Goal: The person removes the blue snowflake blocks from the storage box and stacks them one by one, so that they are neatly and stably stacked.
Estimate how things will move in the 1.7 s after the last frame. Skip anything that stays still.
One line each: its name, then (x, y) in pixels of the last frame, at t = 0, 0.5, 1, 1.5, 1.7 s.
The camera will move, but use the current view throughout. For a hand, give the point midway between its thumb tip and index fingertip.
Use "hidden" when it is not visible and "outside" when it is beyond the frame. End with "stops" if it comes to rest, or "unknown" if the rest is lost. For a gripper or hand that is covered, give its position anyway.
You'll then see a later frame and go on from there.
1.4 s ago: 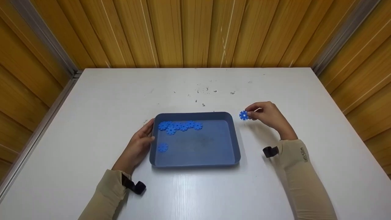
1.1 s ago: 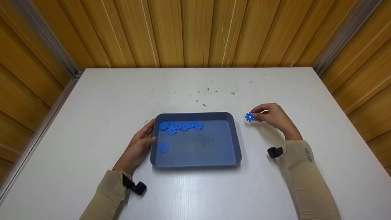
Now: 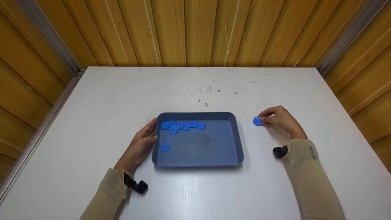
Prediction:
right hand: (264, 121) (263, 121) (263, 118) (256, 110) (251, 108)

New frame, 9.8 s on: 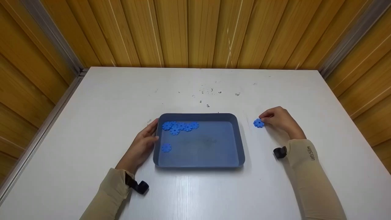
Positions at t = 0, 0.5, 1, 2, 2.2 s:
right hand: (264, 122) (264, 121) (261, 117) (225, 111) (218, 113)

